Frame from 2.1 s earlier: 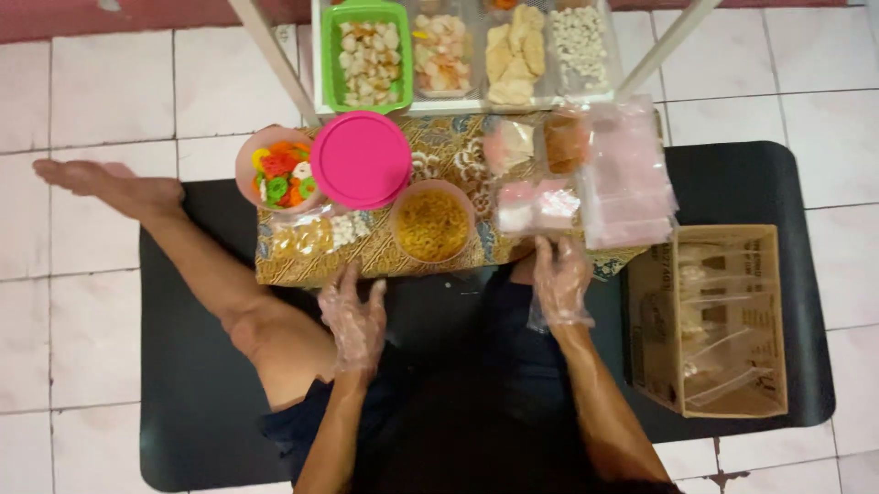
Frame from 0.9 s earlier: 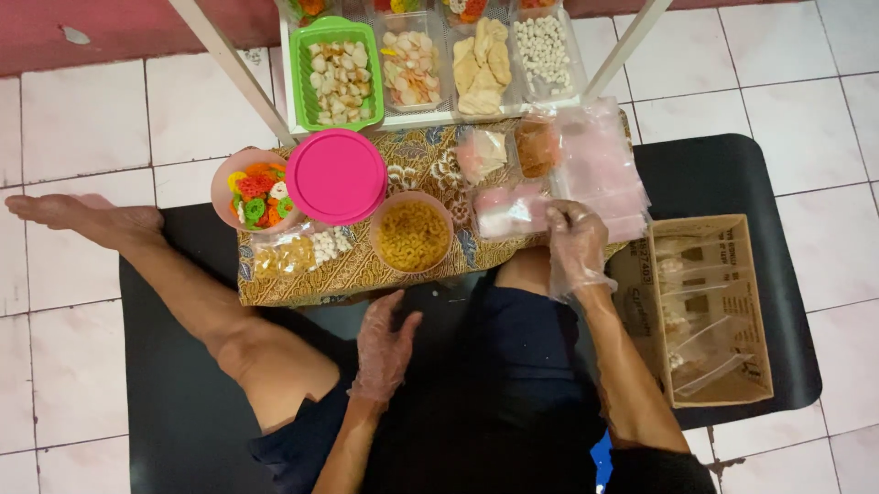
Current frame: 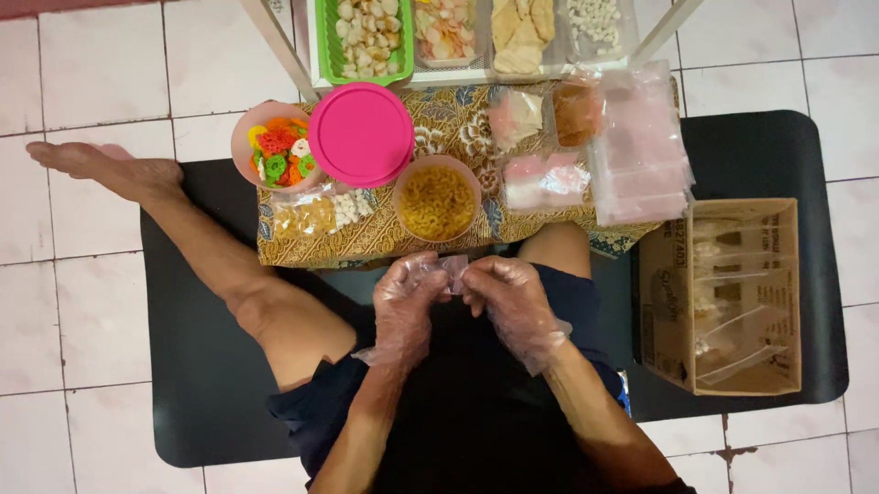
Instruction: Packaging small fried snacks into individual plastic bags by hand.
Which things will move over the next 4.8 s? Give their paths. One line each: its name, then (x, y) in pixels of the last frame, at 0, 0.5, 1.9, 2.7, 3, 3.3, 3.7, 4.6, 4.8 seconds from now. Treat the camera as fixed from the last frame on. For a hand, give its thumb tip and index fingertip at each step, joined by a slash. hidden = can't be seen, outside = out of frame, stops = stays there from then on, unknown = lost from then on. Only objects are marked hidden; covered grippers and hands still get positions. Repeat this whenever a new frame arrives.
small clear plastic bag: (453, 273) (441, 268) (438, 265) (438, 259) (434, 261) (430, 260) (427, 265) stops
left hand: (443, 275)/(427, 255) (423, 260)/(412, 248) (439, 271)/(431, 253) (458, 284)/(437, 258) (440, 275)/(426, 256) (437, 278)/(418, 258) (435, 279)/(419, 265) (425, 275)/(411, 264) (422, 276)/(411, 265)
right hand: (466, 275)/(465, 278) (464, 255)/(460, 260) (446, 266)/(449, 251) (444, 262)/(455, 248) (442, 263)/(449, 252) (431, 274)/(448, 253) (443, 267)/(448, 256) stops

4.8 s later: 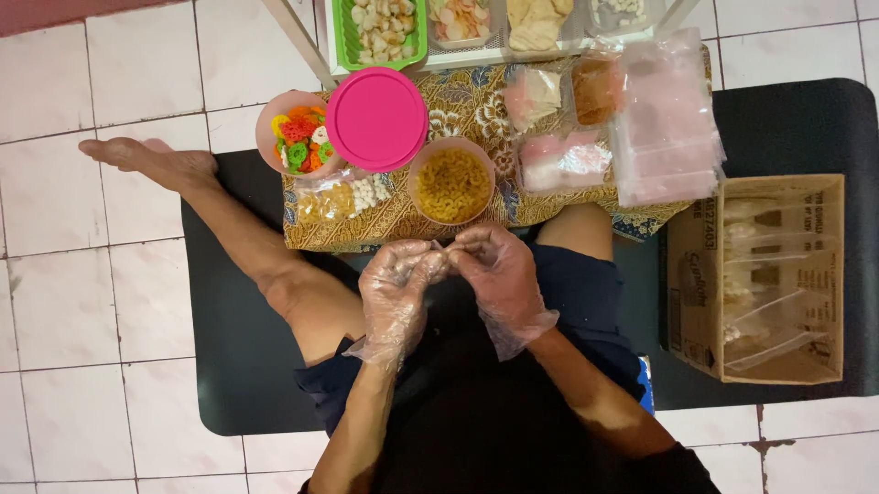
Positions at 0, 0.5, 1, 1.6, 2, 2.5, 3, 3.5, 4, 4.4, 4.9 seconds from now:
small clear plastic bag: (439, 250) (441, 252) (445, 254) (437, 254) (449, 254) (448, 264) (455, 275) (443, 274) (447, 268) (445, 269) (438, 259)
left hand: (436, 256)/(425, 246) (439, 258)/(425, 248) (444, 263)/(433, 250) (441, 261)/(435, 268) (441, 262)/(433, 266) (450, 263)/(441, 260) (462, 284)/(454, 266) (440, 271)/(442, 270) (437, 276)/(434, 266) (430, 262)/(432, 271) (434, 272)/(425, 248)
right hand: (453, 251)/(458, 240) (457, 249)/(460, 241) (452, 257)/(459, 246) (451, 255)/(455, 252) (457, 257)/(447, 259) (452, 283)/(450, 281) (462, 255)/(463, 283) (443, 295)/(450, 288) (455, 274)/(459, 274) (442, 290)/(451, 273) (437, 276)/(437, 264)

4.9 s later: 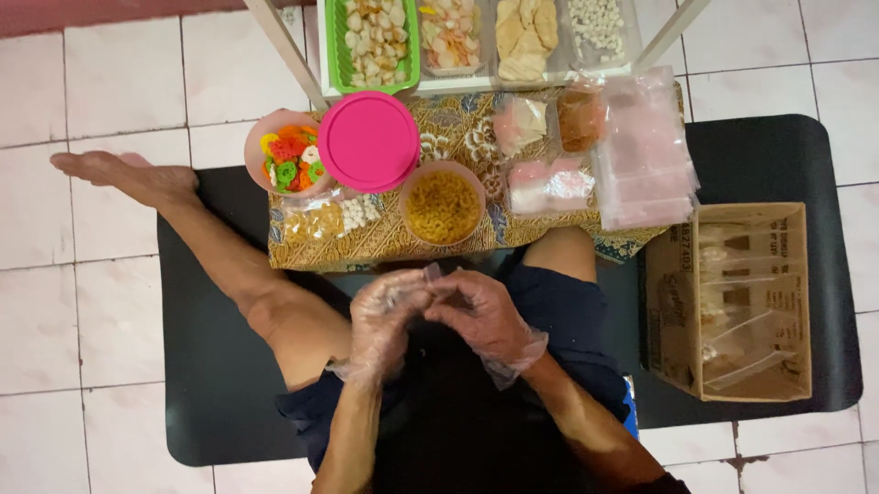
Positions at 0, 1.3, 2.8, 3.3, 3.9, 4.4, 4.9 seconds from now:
small clear plastic bag: (430, 280) (410, 273) (409, 273) (414, 270) (414, 271) (411, 269) (403, 265)
left hand: (425, 293)/(415, 269) (397, 269)/(400, 266) (411, 276)/(402, 260) (410, 277)/(401, 256) (404, 272)/(397, 261) (400, 268)/(399, 260) (394, 267)/(396, 255)
right hand: (430, 297)/(430, 285) (419, 268)/(421, 254) (409, 280)/(410, 261) (420, 270)/(421, 270) (422, 277)/(421, 271) (400, 277)/(414, 270) (461, 225)/(477, 222)

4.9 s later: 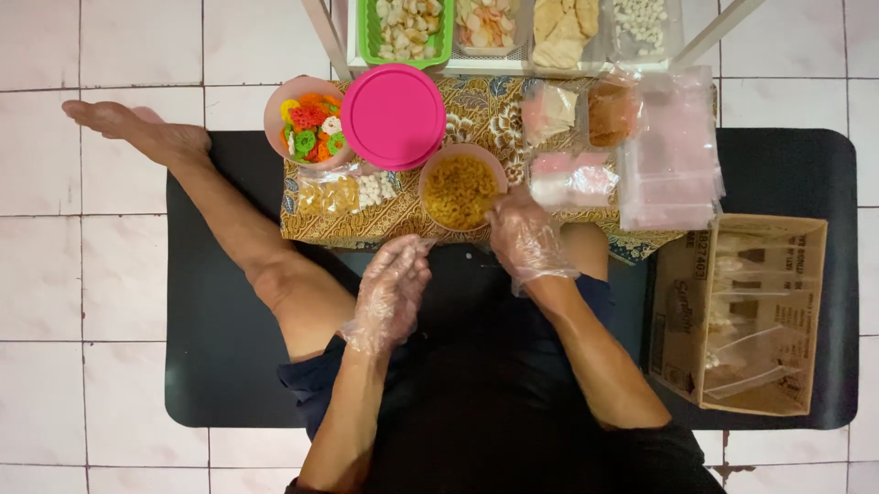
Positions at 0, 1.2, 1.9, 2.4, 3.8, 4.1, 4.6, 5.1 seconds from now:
small clear plastic bag: (420, 248) (397, 245) (396, 241) (401, 233) stops
left hand: (412, 250)/(414, 237) (389, 251)/(391, 245) (390, 247)/(389, 244) (397, 235)/(396, 231) (392, 229)/(402, 228) (390, 236)/(401, 232) (387, 235)/(397, 231) (385, 232)/(395, 229)
right hand: (483, 213)/(498, 211) (464, 172)/(462, 174) (471, 165)/(467, 169) (480, 165)/(477, 164) (475, 176)/(471, 170) (471, 161)/(467, 158) stops

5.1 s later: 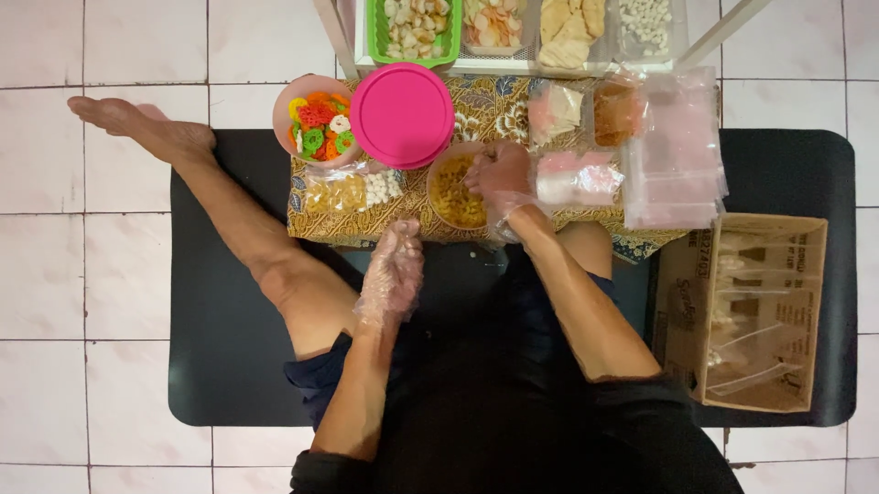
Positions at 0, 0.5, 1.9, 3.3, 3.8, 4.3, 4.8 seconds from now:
small clear plastic spoon: (466, 188) (455, 190) (442, 197) (460, 189) (463, 185) (449, 192) (425, 211)
left hand: (394, 229)/(403, 226) (394, 227)/(404, 224) (403, 222)/(411, 217) (403, 219)/(411, 212) stops
right hand: (481, 155)/(475, 159) (473, 160)/(466, 161) (463, 163)/(459, 162) (477, 158)/(470, 161) (482, 156)/(477, 160) (470, 161)/(465, 162) (420, 196)/(424, 200)

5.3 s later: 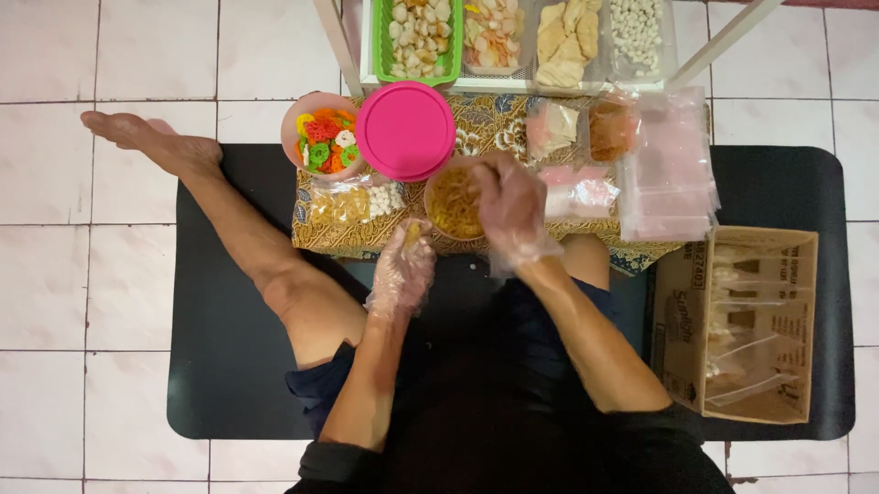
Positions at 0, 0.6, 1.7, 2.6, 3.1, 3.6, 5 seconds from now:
small clear plastic spoon: (446, 211) (463, 204) (456, 194) (459, 198) (461, 200) (460, 198) (446, 204)

